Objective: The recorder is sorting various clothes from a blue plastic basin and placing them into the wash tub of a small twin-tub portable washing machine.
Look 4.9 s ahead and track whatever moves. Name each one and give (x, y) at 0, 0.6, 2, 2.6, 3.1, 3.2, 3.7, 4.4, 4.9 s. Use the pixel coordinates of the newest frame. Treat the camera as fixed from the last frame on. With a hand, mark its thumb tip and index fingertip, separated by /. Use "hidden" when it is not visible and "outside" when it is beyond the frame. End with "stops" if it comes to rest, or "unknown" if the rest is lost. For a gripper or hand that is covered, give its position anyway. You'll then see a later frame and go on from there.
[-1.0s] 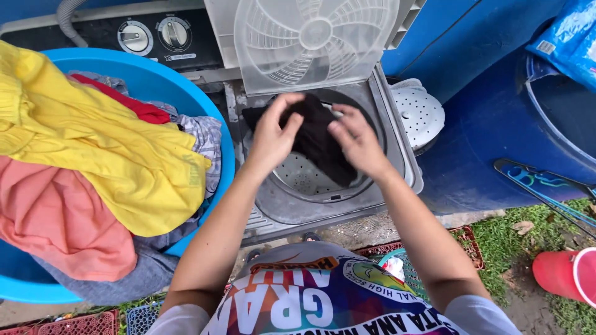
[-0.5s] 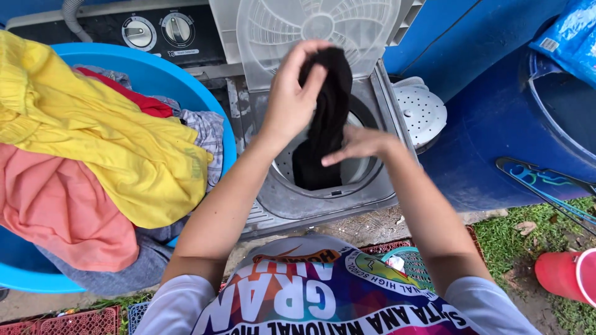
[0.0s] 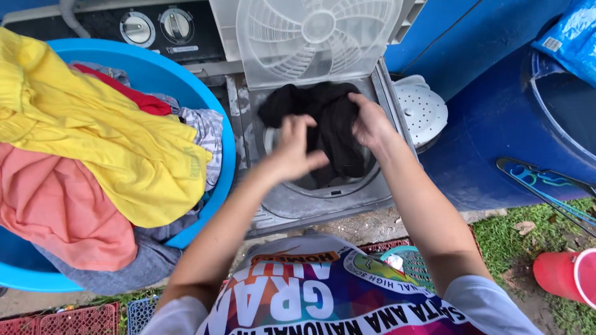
black garment: (328, 121) (321, 147) (281, 93) (14, 76) (25, 72) stops
left hand: (323, 159)/(310, 119) (325, 110)/(310, 91) (312, 166)/(234, 109) outside (53, 109)/outside (37, 98)/outside (64, 93)/(5, 64) (185, 135)/(156, 108) (258, 158)/(230, 130)
right hand: (350, 94)/(336, 99) (333, 151)/(326, 124) (299, 99)/(306, 69) outside (163, 125)/(150, 79) (145, 133)/(128, 91) (179, 148)/(172, 104) (319, 148)/(319, 133) (322, 149)/(342, 110)

